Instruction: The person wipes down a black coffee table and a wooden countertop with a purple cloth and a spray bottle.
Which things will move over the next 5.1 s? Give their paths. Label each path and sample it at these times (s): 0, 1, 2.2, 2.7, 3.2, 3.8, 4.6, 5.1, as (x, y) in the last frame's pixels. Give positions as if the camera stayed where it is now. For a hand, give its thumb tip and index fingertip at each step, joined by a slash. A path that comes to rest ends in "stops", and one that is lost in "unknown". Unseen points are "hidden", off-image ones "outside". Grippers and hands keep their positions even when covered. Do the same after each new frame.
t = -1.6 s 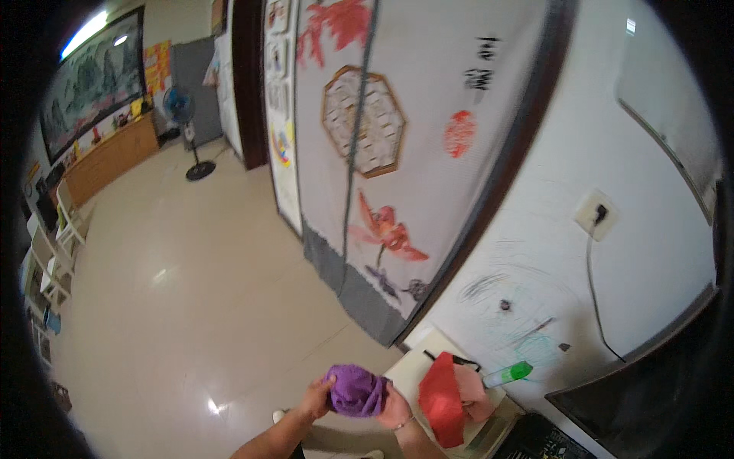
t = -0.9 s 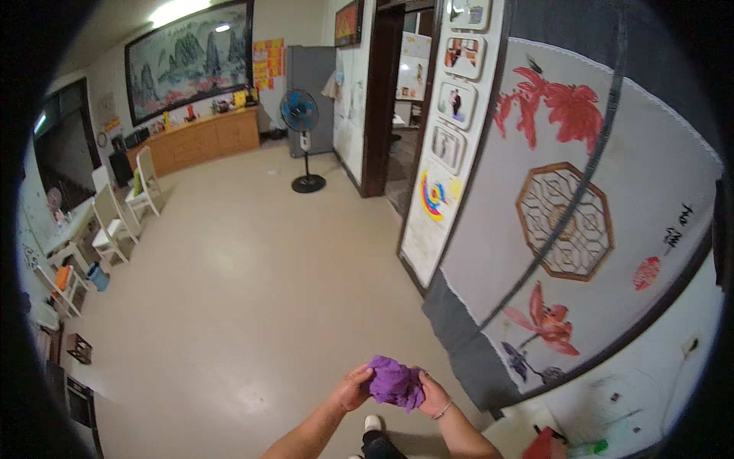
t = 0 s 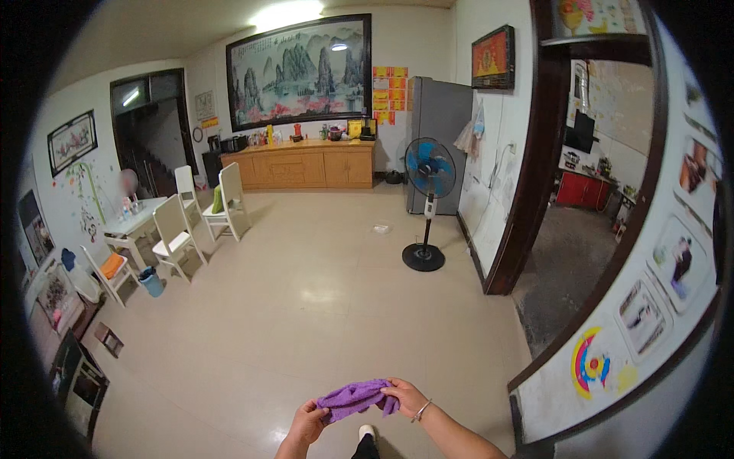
purple cloth: (358, 397) (360, 227) (338, 169) (356, 151) (358, 151) (357, 148) (345, 151) (366, 148)
left hand: (328, 409)/(328, 402) (346, 216)/(354, 220) (333, 162)/(337, 166) (349, 151)/(351, 152) (353, 151)/(353, 152) (352, 150)/(351, 149) (343, 153)/(342, 152) (365, 149)/(365, 148)
right hand: (382, 387)/(376, 385) (376, 223)/(368, 226) (342, 168)/(339, 170) (361, 150)/(359, 150) (363, 149)/(362, 150) (361, 149)/(364, 148) (344, 149)/(343, 149) (367, 150)/(368, 148)

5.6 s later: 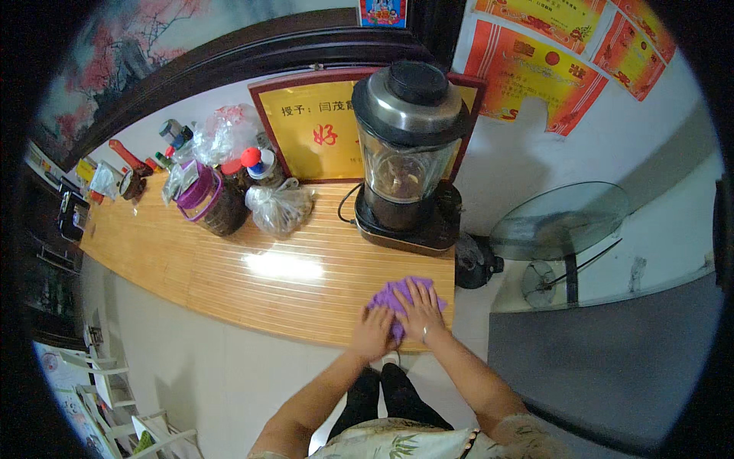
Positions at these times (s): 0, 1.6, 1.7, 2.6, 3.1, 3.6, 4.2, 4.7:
purple cloth: (404, 303) (325, 278) (326, 281) (333, 206) (321, 203) (277, 221) (311, 203) (346, 255)
small knotted clear plastic bag with contents: (280, 208) (280, 208) (280, 208) (263, 249) (257, 259) (249, 275) (249, 271) (271, 243)
left hand: (397, 341)/(391, 310) (285, 257)/(268, 231) (288, 252)/(271, 224) (268, 275)/(262, 266) (260, 285)/(254, 277) (251, 301)/(245, 293) (252, 297)/(246, 288) (269, 267)/(265, 256)
right hand: (400, 313)/(399, 289) (311, 298)/(316, 272) (314, 301)/(318, 275) (318, 217)/(327, 199) (310, 219)/(311, 204) (273, 239)/(265, 226) (307, 215)/(310, 199) (335, 272)/(350, 251)

